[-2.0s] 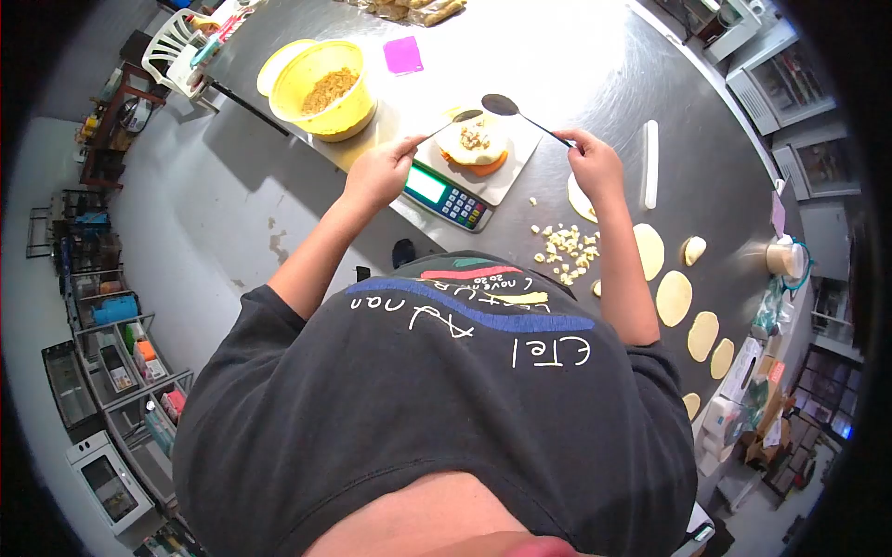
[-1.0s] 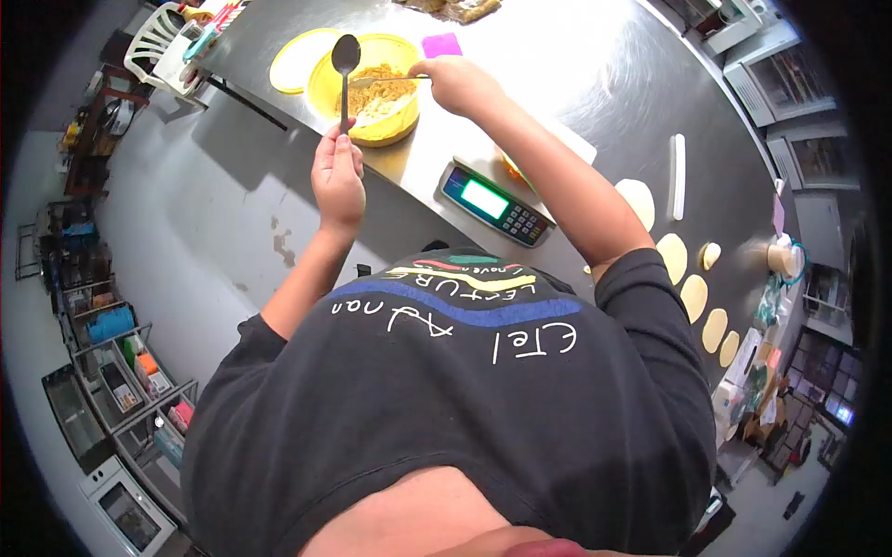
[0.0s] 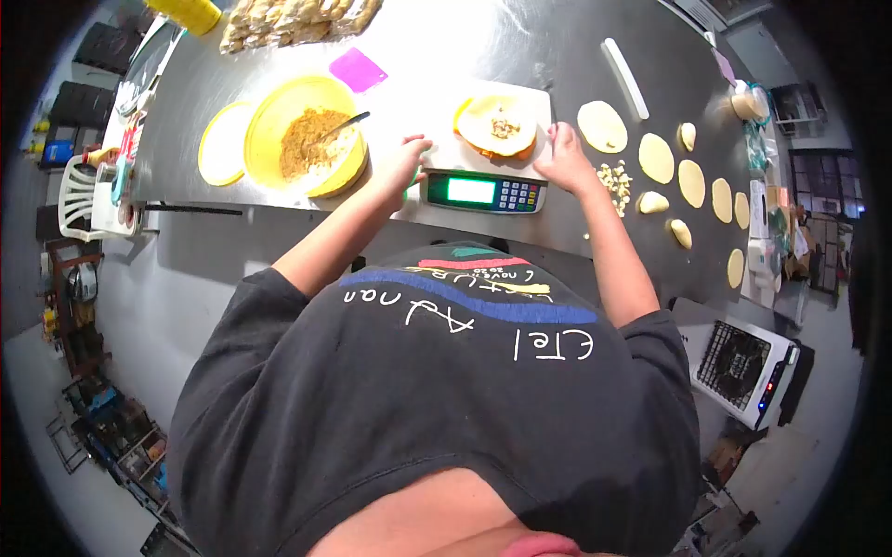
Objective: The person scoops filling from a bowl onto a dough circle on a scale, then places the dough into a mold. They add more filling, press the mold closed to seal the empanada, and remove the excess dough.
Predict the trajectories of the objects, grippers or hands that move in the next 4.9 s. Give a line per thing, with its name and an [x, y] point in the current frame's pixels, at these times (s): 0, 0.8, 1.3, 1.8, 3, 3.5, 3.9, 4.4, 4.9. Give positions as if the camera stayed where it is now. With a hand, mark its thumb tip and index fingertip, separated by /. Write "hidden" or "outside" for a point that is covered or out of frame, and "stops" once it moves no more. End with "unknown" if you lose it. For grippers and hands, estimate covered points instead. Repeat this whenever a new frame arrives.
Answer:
orange empanada mold: [496, 139] [456, 137] [489, 171] [600, 229] [684, 296] [684, 299] [685, 303] [683, 301] [674, 302]
dough circle with filling: [496, 124] [455, 133] [494, 167] [629, 241] [713, 320] [714, 324] [715, 329] [713, 328] [704, 330]
metal spoon: [383, 83] [485, 86] [604, 141] [681, 249] [733, 329] [740, 321] [739, 336] [734, 335] [728, 324]
left hand: [431, 143]/[429, 138] [389, 119]/[411, 134] [446, 111]/[507, 125] [619, 174]/[651, 212] [722, 269]/[735, 293] [723, 270]/[738, 296] [728, 278]/[739, 304] [724, 275]/[738, 303] [713, 272]/[732, 300]
right hand: [540, 155]/[553, 129] [485, 150]/[496, 116] [586, 200]/[592, 163] [730, 282]/[721, 272] [759, 338]/[756, 337] [767, 337]/[764, 334] [769, 341]/[764, 342] [762, 339]/[758, 341] [758, 334]/[753, 334]

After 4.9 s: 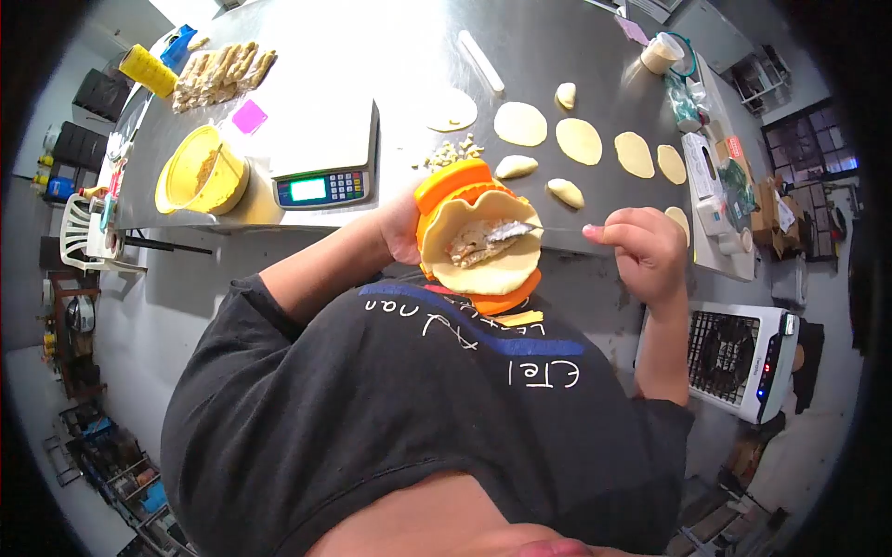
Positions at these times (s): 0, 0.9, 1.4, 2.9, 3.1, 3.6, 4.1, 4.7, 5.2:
orange empanada mold: [478, 237] [361, 212] [198, 200] [158, 180] [160, 179] [125, 216] [143, 216] [190, 162] [291, 148]
dough circle with filling: [482, 244] [366, 216] [200, 200] [161, 176] [163, 176] [126, 213] [144, 214] [190, 160] [293, 147]
metal spoon: [534, 230] [368, 203] [209, 172] [170, 144] [168, 141] [176, 160] hidden hidden hidden
left hand: [457, 164]/[509, 187] [329, 160]/[373, 165] [183, 167]/[200, 161] [144, 167]/[158, 152] [145, 166]/[162, 150] [106, 223]/[118, 198] [117, 214]/[127, 194] [169, 151]/[170, 135] [287, 124]/[282, 107]
right hand: [620, 240]/[593, 233] [448, 171]/[410, 180] [240, 130]/[219, 145] [188, 122]/[176, 130] [186, 118]/[174, 127] [190, 146]/[192, 149] [173, 182]/[151, 161] [202, 178]/[184, 136] [312, 180]/[298, 103]

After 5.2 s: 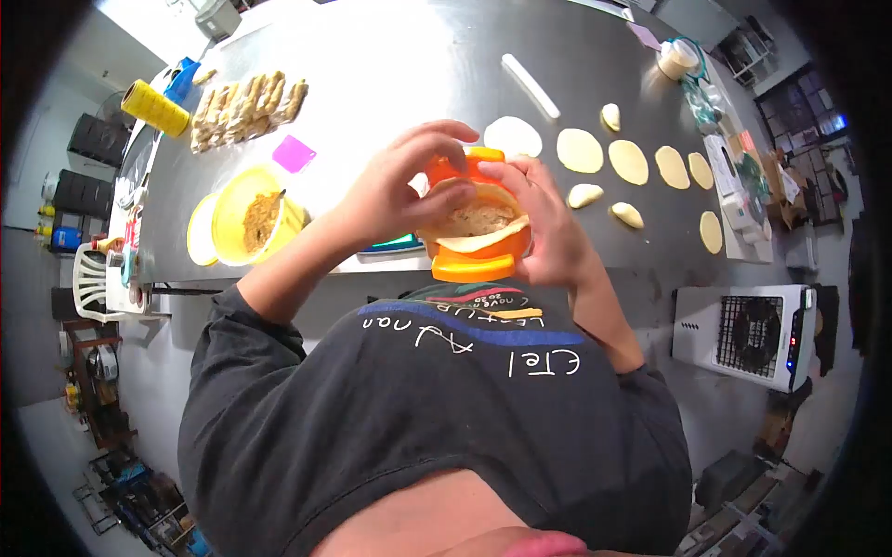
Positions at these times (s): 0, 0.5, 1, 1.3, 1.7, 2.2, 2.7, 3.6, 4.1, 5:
orange empanada mold: [475, 220] [639, 259] [671, 287] [676, 300] [667, 293] [685, 271] [699, 283] [679, 282] [688, 297] [615, 223]
dough circle with filling: [478, 220] [641, 259] [671, 288] [675, 300] [666, 296] [686, 270] [698, 282] [678, 279] [687, 295] [615, 222]
left hand: [464, 191]/[462, 171] [642, 242]/[642, 211] [685, 267]/[673, 236] [692, 286]/[691, 238] [683, 273]/[687, 238] [668, 342]/[704, 274] [656, 335]/[685, 291] [660, 320]/[693, 245] [670, 311]/[690, 274] [607, 244]/[603, 201]
right hand: [491, 252]/[484, 170] [634, 296]/[654, 239] [661, 315]/[698, 244] [665, 326]/[703, 245] [658, 311]/[691, 240] [673, 300]/[716, 251] [709, 309]/[724, 262] [664, 287]/[703, 252] [682, 299]/[716, 271] [655, 241]/[667, 227]

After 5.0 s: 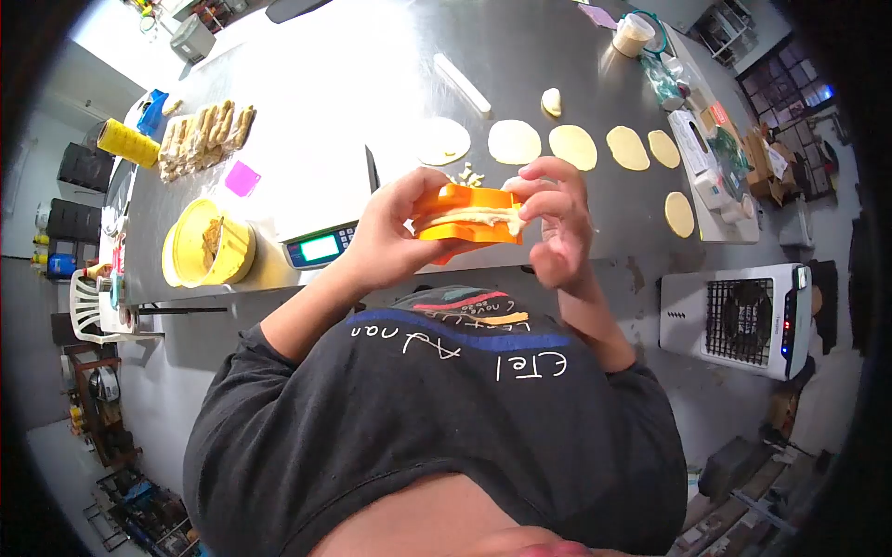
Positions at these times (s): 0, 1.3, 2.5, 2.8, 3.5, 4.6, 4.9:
orange empanada mold: [468, 219] [375, 156] [382, 159] [378, 163] [375, 150] [380, 145] [381, 146]
dough circle with filling: [468, 217] [373, 157] [382, 160] [375, 163] [366, 147] [376, 147] [379, 148]
left hand: [458, 243]/[451, 196] [365, 171]/[365, 137] [367, 173]/[375, 143] [373, 178]/[382, 147] [373, 162]/[379, 134] stops
right hand: [524, 232]/[524, 214] [411, 156]/[407, 148] [427, 143]/[413, 139] [403, 162]/[396, 154] [402, 150]/[391, 143] [406, 149]/[395, 130] [414, 144]/[403, 130]

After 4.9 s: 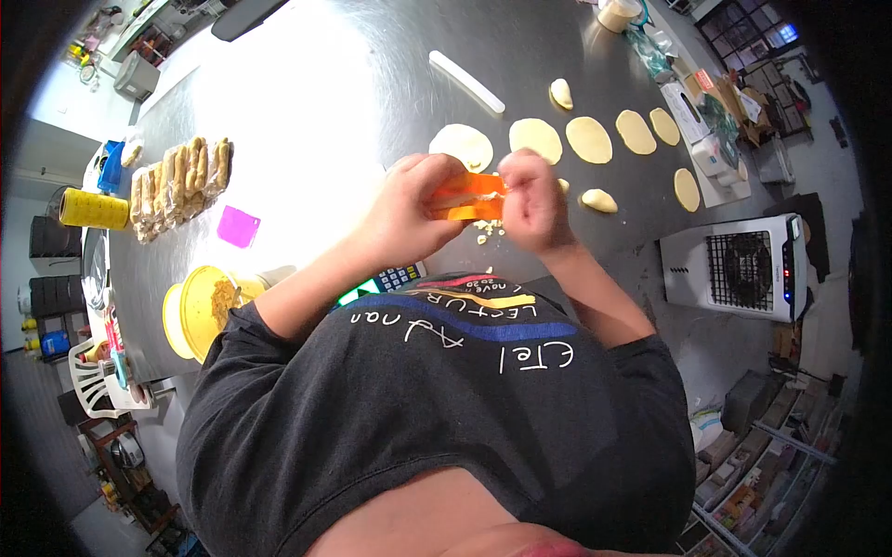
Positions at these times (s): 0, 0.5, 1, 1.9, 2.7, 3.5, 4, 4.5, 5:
orange empanada mold: [464, 198] [460, 201] [467, 222] [462, 211] [463, 203] [483, 218] [498, 207] [497, 212] [489, 211]
dough circle with filling: [461, 201] [460, 202] hidden hidden [451, 200] [486, 200] [507, 201] [503, 210] [495, 209]
left hand: [458, 217]/[457, 181] [451, 222]/[459, 135] [475, 225]/[466, 138] [471, 220]/[472, 133] [463, 227]/[471, 141] [461, 223]/[496, 223] [501, 239]/[486, 180] [475, 235]/[478, 196] [486, 242]/[474, 195]
right hand: [499, 191]/[495, 180] [545, 182]/[539, 174] [458, 202]/[458, 204] [466, 206]/[465, 203] [487, 206]/[482, 201] [518, 180]/[500, 136] [493, 216]/[497, 160] [517, 212]/[532, 212] [548, 206]/[535, 216]

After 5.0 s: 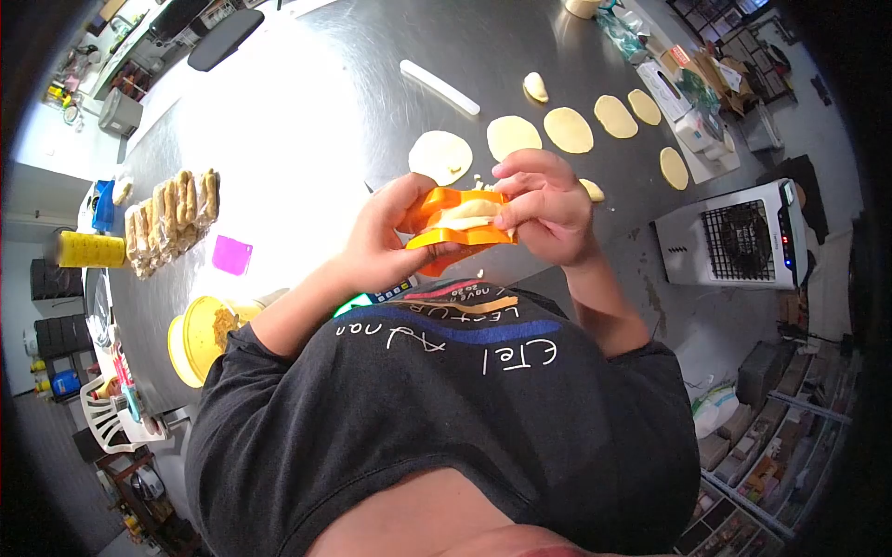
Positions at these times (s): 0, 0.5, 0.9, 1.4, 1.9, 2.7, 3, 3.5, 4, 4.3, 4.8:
dough circle with filling: [464, 216] [459, 200] [459, 206] [458, 202] [455, 200] [464, 220] [455, 210] [457, 210] [459, 211] [455, 220] [459, 208]
left hand: [458, 250]/[443, 205] [443, 229]/[431, 190] [448, 230]/[435, 191] [444, 230]/[432, 189] [449, 227]/[433, 193] [451, 245]/[441, 206] [438, 232]/[430, 195] [460, 251]/[448, 216] [441, 233]/[437, 196] [444, 238]/[443, 201] [433, 231]/[436, 191]
right hand: [517, 207]/[504, 219] [519, 179]/[511, 172] [493, 192]/[493, 189] [510, 193]/[494, 186] [533, 160]/[518, 159] [503, 200]/[497, 197] [548, 157]/[545, 152] [473, 220]/[471, 215] [504, 183]/[502, 171] [480, 207]/[462, 194] [507, 182]/[494, 161]

